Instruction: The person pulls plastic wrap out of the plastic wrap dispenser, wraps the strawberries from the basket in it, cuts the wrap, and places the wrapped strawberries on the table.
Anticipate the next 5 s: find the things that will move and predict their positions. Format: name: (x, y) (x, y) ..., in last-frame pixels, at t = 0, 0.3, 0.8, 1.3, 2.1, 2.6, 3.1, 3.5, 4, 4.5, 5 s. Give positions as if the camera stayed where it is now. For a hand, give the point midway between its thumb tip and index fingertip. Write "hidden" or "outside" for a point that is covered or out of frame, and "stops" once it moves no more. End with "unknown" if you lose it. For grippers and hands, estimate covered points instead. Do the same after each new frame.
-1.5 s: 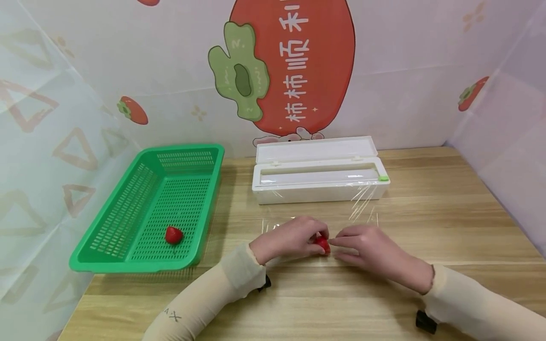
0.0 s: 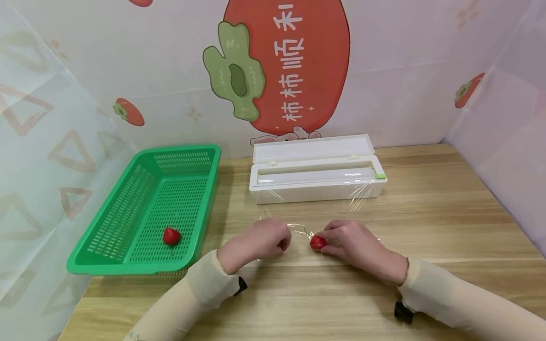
red strawberry: (317, 243) (317, 243) (317, 243) (317, 243) (319, 242) (318, 240) (319, 240) (317, 238) (317, 234) (320, 231) (320, 229)
clear plastic wrap sheet: (319, 218) (319, 218) (319, 218) (318, 218) (318, 215) (318, 213) (319, 212) (318, 211) stops
left hand: (276, 251) (296, 259) (281, 250) (256, 243) (310, 246) (315, 245) (317, 245) (314, 238) (311, 232) (314, 233) (315, 234)
right hand: (315, 244) (314, 244) (314, 244) (314, 244) (314, 244) (313, 242) (319, 235) (319, 241) (317, 238) (316, 235) (317, 232)

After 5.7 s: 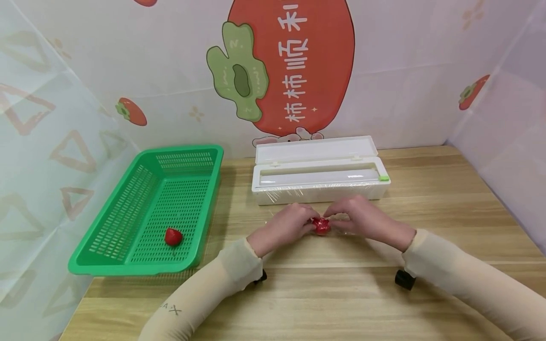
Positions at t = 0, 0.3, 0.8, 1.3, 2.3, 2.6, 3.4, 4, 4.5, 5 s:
red strawberry: (322, 225) (321, 224) (320, 221) (319, 218) (318, 214) stops
clear plastic wrap sheet: (322, 207) (321, 206) (322, 204) (320, 204) (320, 202) (321, 203) (321, 202) (327, 209) (332, 214) (332, 213)
left hand: (316, 226) (317, 225) (313, 225) (307, 220) (317, 218) stops
right hand: (322, 225) (318, 227) (316, 224) (316, 222) (323, 216) (322, 215) (315, 216) (325, 215) (356, 224) (372, 214)

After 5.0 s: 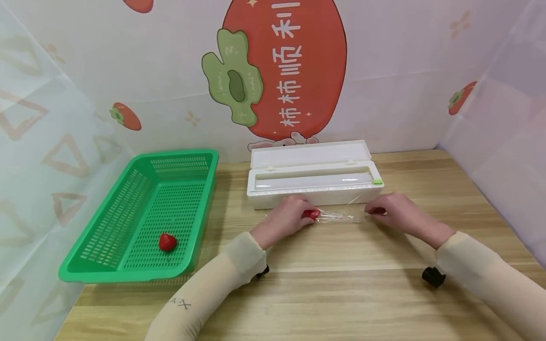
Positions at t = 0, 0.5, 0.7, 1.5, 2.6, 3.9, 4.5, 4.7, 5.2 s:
clear plastic wrap sheet: (325, 215) (325, 216) (326, 216) (328, 216) (338, 220) stops
green slide cutter: (377, 181) (377, 181) (377, 181) (377, 181) (377, 181) hidden (357, 183) (333, 185) (287, 188)
left hand: (311, 219) (312, 218) (312, 218) (312, 218) (348, 185) (366, 185) (346, 186) (325, 188) (276, 186)
right hand: (366, 217) (371, 203) (373, 196) stops

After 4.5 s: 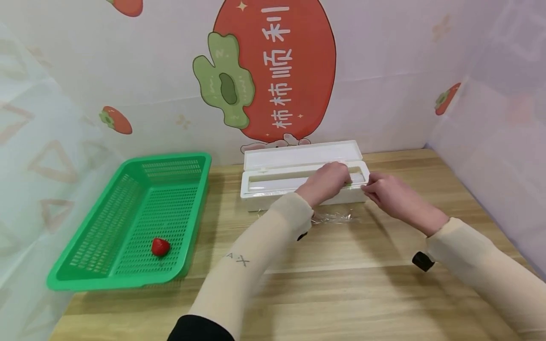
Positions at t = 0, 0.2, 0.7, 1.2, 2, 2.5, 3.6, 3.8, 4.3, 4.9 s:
clear plastic wrap sheet: (324, 219) (324, 219) (324, 219) (324, 219) (324, 219) (324, 219) (314, 221) (315, 219) (314, 218) (313, 226)
green slide cutter: (349, 183) (326, 185) (280, 189) (267, 190) (247, 191) hidden (245, 191) stops
left hand: (338, 186) (317, 189) (269, 187) (259, 193) (243, 192) (248, 190) (305, 226) (305, 225) (306, 221) (306, 232)

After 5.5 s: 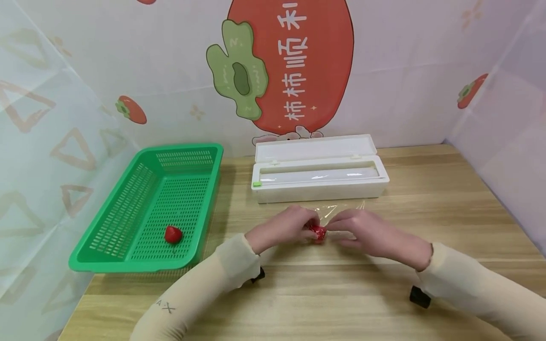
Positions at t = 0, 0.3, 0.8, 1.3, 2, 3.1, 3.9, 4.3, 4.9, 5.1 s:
red strawberry: (317, 233) (319, 240) (319, 237) (320, 239) (318, 236) (316, 230) (316, 225) (319, 220) (320, 214) (319, 211)
clear plastic wrap sheet: (324, 224) (322, 234) (318, 236) (320, 238) (318, 236) (316, 230) (315, 226) (318, 220) (318, 215) (318, 212)
left hand: (314, 235) (315, 234) (312, 233) (315, 244) (313, 244) (309, 233) (305, 225) (310, 225) (309, 216) (307, 211)
right hand: (328, 238) (318, 242) (314, 239) (315, 243) (316, 240) (312, 234) (308, 229) (310, 226) (311, 221) (310, 218)

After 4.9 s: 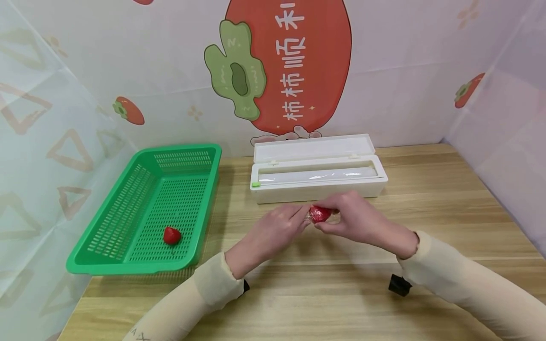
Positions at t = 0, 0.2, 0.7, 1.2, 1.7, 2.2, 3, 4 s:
red strawberry: (319, 214) (318, 211) (318, 208) (316, 204) (315, 203) stops
clear plastic wrap sheet: (317, 215) (317, 212) (316, 209) (314, 206) (311, 208) (311, 209) (312, 204) (311, 204)
left hand: (308, 216) (306, 211) (305, 206) (304, 200) (306, 199) (307, 195) (308, 199) (317, 202)
right hand: (310, 221) (309, 218) (308, 214) (307, 207) stops

